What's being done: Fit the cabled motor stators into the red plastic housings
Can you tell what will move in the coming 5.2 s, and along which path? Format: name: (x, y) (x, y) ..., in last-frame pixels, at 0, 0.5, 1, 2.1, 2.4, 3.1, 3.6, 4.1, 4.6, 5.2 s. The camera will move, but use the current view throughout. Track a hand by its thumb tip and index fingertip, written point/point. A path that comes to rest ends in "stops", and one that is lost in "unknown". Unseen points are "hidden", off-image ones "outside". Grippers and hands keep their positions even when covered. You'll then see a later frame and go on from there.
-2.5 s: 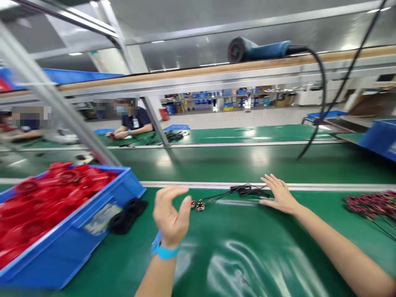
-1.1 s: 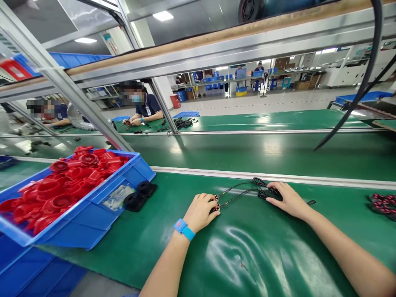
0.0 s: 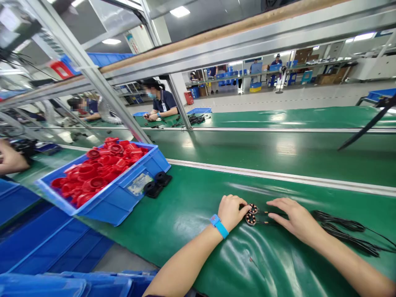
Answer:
motor stator with black cable: (252, 210) (258, 211) (256, 207) (251, 203) stops
left hand: (251, 208)/(248, 208) (255, 207)/(251, 208) (255, 227)/(253, 219) (254, 210)/(252, 198) (252, 209)/(251, 199) (253, 222)/(255, 211) (254, 224)/(255, 209) (253, 222)/(255, 207) (252, 222)/(255, 214) (253, 225)/(254, 220)
right hand: (272, 214)/(268, 206) (257, 214)/(252, 205) (265, 204)/(262, 206) (260, 196)/(260, 202) (266, 193)/(261, 190) (263, 217)/(264, 220) (269, 219)/(262, 213) (268, 217)/(263, 207) (266, 216)/(262, 208) (264, 214)/(264, 207)

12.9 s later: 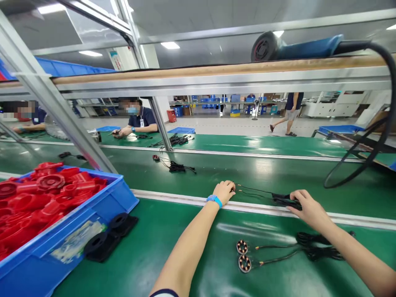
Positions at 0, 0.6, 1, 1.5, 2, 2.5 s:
motor stator with black cable: (231, 191) (237, 194) (236, 232) (243, 272) (245, 272) (245, 277)
motor stator with black cable: (233, 185) (241, 187) (241, 221) (244, 254) stops
left hand: (234, 194)/(234, 189) (243, 196)/(240, 192) (244, 240)/(240, 236) (245, 277)/(244, 273) (243, 281)/(244, 276) (243, 286)/(243, 282)
right hand: (289, 204)/(292, 200) (308, 213)/(307, 211) (325, 235)/(327, 237) (356, 279)/(351, 268) (250, 261)/(254, 278) (254, 263)/(251, 274)

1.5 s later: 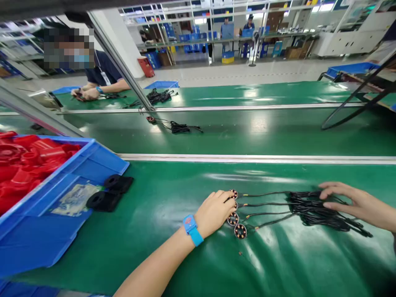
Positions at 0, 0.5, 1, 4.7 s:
motor stator with black cable: (153, 121) (153, 121) (153, 121) (202, 119)
motor stator with black cable: (150, 119) (150, 119) (150, 119) (194, 117)
right hand: (323, 201)/(321, 195) (238, 199)/(241, 209) (240, 200)/(238, 206) (234, 135)/(234, 130)

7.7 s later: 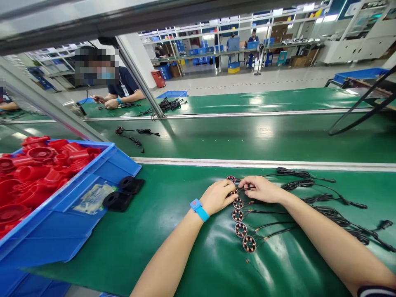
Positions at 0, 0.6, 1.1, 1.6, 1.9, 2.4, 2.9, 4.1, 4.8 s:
motor stator with black cable: (231, 179) (231, 179) (231, 179) (231, 179) (231, 179) (232, 181) (230, 180) (230, 184) (230, 187)
left hand: (237, 196)/(235, 194) (232, 200)/(233, 188) (231, 195)/(230, 189) (231, 196)/(231, 196) (233, 199)/(234, 191) (235, 195)/(233, 188) (233, 186)/(230, 173) (231, 189)/(233, 178) (235, 194)/(232, 190)
right hand: (247, 193)/(239, 189) (242, 187)/(237, 181) (242, 188)/(236, 182) (244, 194)/(238, 189) (241, 189)/(240, 192) (246, 180)/(241, 179) (237, 172)/(236, 177) (235, 175)/(234, 179) (294, 180)/(297, 181)

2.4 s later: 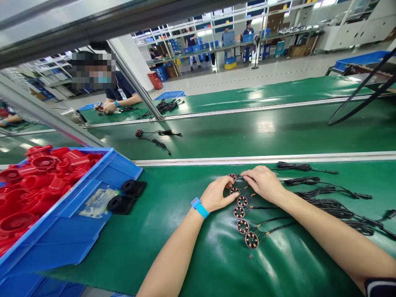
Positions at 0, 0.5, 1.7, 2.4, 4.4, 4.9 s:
pair of motor stators with black cables: (139, 134) (139, 134) (139, 134) (139, 134) (155, 130) (150, 131)
left hand: (235, 192)/(233, 185) (234, 183)/(230, 170) (232, 186)/(233, 175) (236, 190)/(232, 187) unknown
right hand: (246, 177)/(242, 175) (236, 169)/(236, 173) (235, 172)/(235, 175) (295, 174)/(299, 175) (212, 137)/(214, 133) (220, 144)/(222, 139)

